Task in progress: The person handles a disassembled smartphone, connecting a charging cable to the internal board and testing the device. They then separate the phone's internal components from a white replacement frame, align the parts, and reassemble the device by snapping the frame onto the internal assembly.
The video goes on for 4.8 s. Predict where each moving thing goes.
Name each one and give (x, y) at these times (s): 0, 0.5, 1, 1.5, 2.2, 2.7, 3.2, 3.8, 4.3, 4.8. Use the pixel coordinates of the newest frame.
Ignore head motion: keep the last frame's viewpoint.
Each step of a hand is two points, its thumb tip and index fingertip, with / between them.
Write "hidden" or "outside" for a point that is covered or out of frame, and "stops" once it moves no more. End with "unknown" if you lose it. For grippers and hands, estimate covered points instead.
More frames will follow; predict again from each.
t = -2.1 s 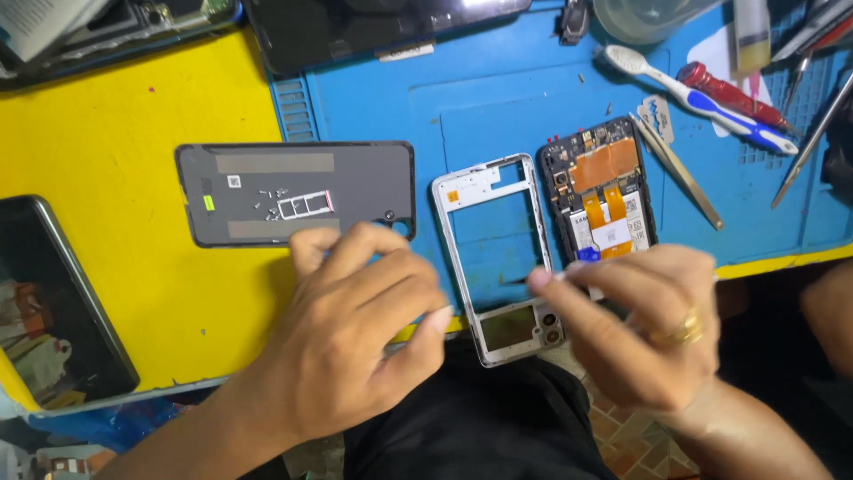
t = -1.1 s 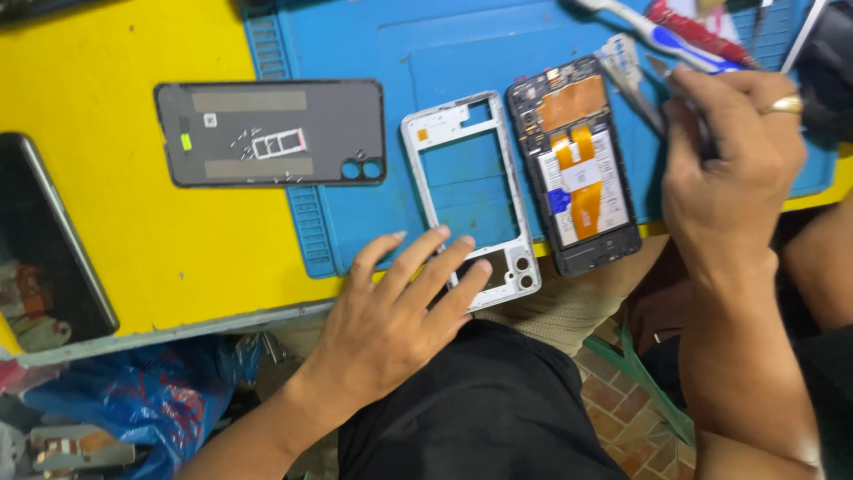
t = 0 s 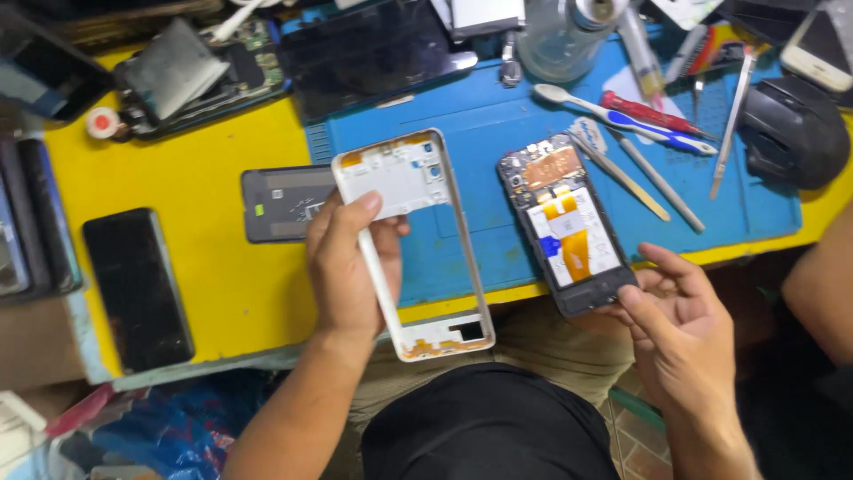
white phone frame: (414, 245) (425, 245) (408, 244) (465, 233) (525, 203) (512, 220) (494, 241) (495, 240) (511, 198) (512, 204)
phone internal assembly with screen: (566, 224) (560, 231) (548, 241) (572, 211) (536, 212) (545, 220) (533, 246) (519, 249) (527, 213) (532, 215)
left hand: (375, 203)/(383, 178) (361, 178)/(419, 156) (351, 161)/(419, 125) (508, 179)/(499, 100) (590, 248)/(585, 95) (573, 294)/(586, 136) (533, 325)/(557, 166) (525, 353)/(562, 162) (509, 285)/(537, 197) (500, 263)/(499, 202)
right hand: (626, 291)/(641, 247) (611, 286)/(608, 245) (585, 285)/(583, 241) (616, 257)/(553, 195) (519, 284)/(554, 195) (514, 305)/(565, 211) (506, 320)/(559, 209) (489, 320)/(563, 207) (498, 267)/(619, 197) (504, 257)/(640, 223)

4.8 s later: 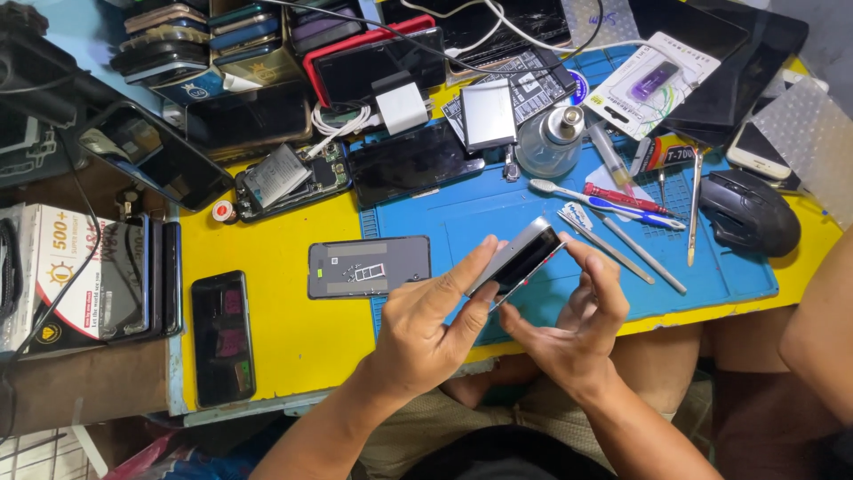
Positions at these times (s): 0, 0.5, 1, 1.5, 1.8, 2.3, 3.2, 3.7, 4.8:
white phone frame: (507, 257) (504, 253) (466, 229) (494, 366) (502, 392) (507, 405) (472, 406) (438, 418) (492, 410)
phone internal assembly with screen: (522, 265) (520, 260) (489, 257) (496, 380) (504, 421) (511, 429) (475, 432) (439, 439) (491, 432)
left hand: (491, 292)/(484, 246) (495, 296)/(479, 253) (456, 272)/(456, 242) (463, 365)/(473, 330) (477, 423)/(497, 404) (484, 419)/(500, 388) (456, 420)/(458, 397) (421, 441)/(419, 419) (470, 417)/(479, 395)
right hand: (504, 299)/(591, 264) (503, 290)/(586, 256) (471, 298)/(538, 249) (548, 345)/(533, 302) (526, 405)/(513, 367) (533, 416)/(524, 394) (507, 430)/(500, 406) (470, 422)/(464, 402) (499, 441)/(485, 393)

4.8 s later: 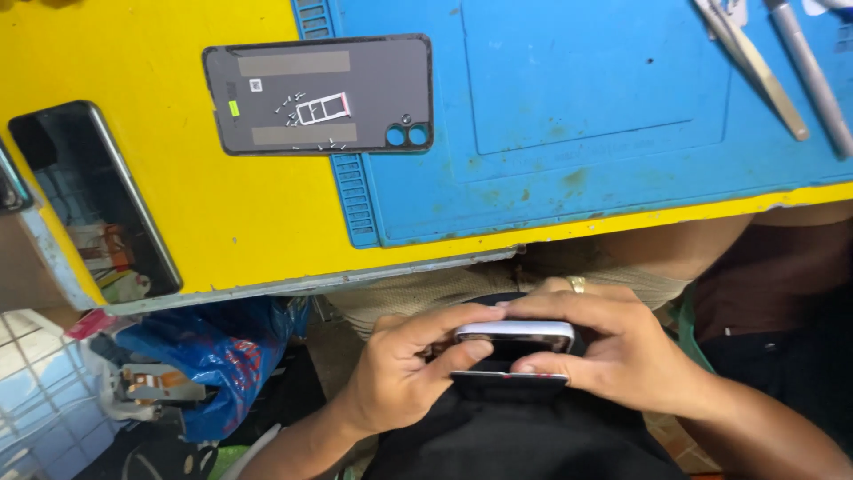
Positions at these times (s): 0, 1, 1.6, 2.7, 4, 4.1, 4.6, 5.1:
white phone frame: (514, 333) (572, 324) (574, 307) (575, 305) (559, 190) (549, 198) (450, 277) (418, 267)
phone internal assembly with screen: (512, 364) (588, 345) (577, 333) (595, 327) (583, 218) (566, 213) (458, 276) (426, 264)
left hand: (483, 346)/(497, 312) (533, 352)/(536, 318) (517, 341)/(525, 314) (505, 352)/(523, 317) (450, 304)/(457, 238) (459, 310)/(446, 223) (527, 346)/(416, 147) (498, 384)/(370, 174)
right hand: (520, 372)/(504, 307) (589, 338)/(586, 330) (581, 323)/(593, 333) (584, 295)/(585, 296) (648, 158)/(652, 96) (622, 150)/(627, 71) (513, 187)/(478, 184) (514, 207)/(484, 183)

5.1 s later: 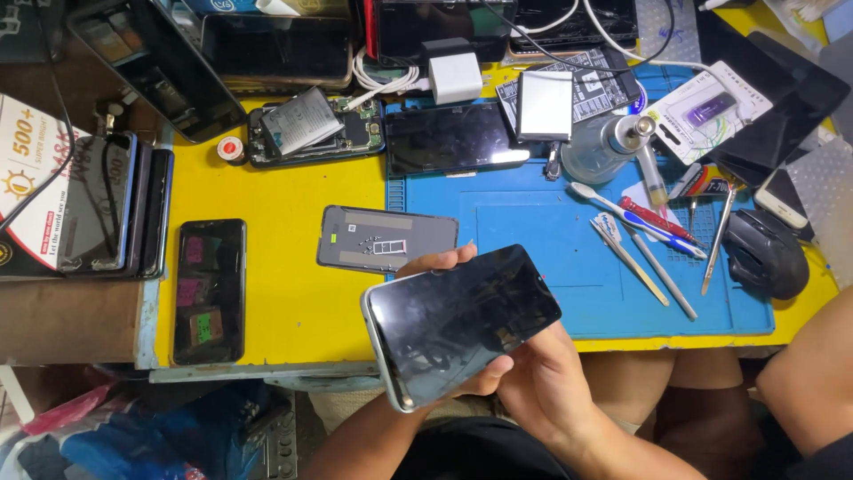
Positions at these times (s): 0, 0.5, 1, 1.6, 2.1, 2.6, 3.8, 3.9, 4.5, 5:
white phone frame: (456, 328) (465, 298) (487, 269) (499, 260) (484, 259) (468, 282) (468, 270) (470, 269) (472, 269) (464, 170)
phone internal assembly with screen: (461, 327) (474, 301) (505, 277) (508, 271) (493, 269) (474, 292) (475, 282) (477, 281) (479, 282) (482, 180)
left hand: (510, 371)/(454, 263) (503, 360)/(485, 282) (522, 345)/(517, 244) (477, 322)/(532, 269) (467, 306)/(518, 272) (471, 314)/(511, 298) (444, 304)/(512, 289) (446, 303)/(515, 288) (443, 302)/(514, 279) (505, 225)/(494, 163)
right hand: (508, 308)/(490, 293) (511, 381)/(532, 325) (495, 350)/(512, 279) (568, 237)/(538, 199) (541, 237)/(522, 216) (534, 255)/(507, 227) (540, 255)/(516, 225) (540, 254)/(519, 225) (539, 245)/(517, 225) (493, 259)/(512, 188)

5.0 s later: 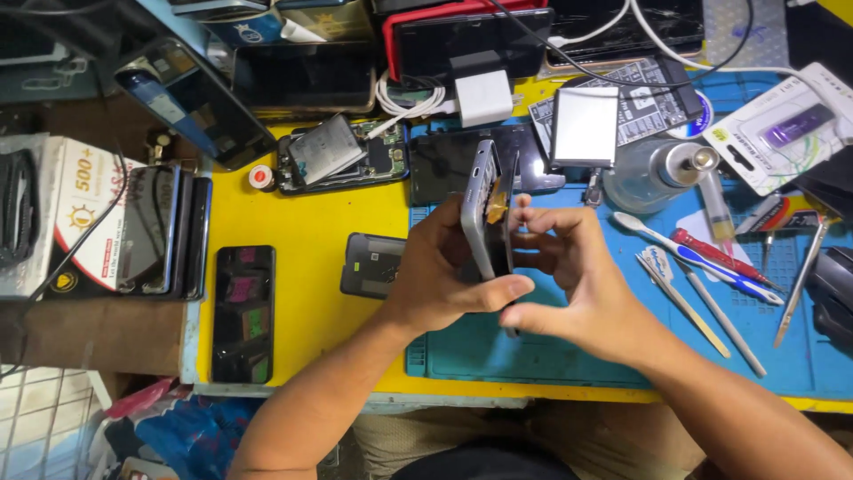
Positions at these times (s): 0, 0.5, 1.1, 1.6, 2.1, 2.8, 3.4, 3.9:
white phone frame: (481, 217) (508, 207) (537, 172) (471, 252) (492, 330) (498, 338) (482, 337) (469, 345)
phone internal assembly with screen: (501, 229) (527, 218) (554, 186) (494, 255) (514, 334) (514, 340) (488, 344) (473, 352)
left hand: (524, 283)/(516, 208) (522, 280)/(513, 184) (521, 243)/(505, 215) (485, 339)/(475, 178) (503, 410)/(527, 276) (496, 406)/(516, 287) (468, 360)/(475, 296) (445, 354)/(457, 321)
right hand: (512, 314)/(537, 235) (507, 304)/(534, 204) (516, 257)/(574, 173) (501, 332)/(518, 223) (545, 392)/(568, 285) (529, 394)/(538, 320) (504, 377)/(494, 337) (501, 381)/(480, 341)

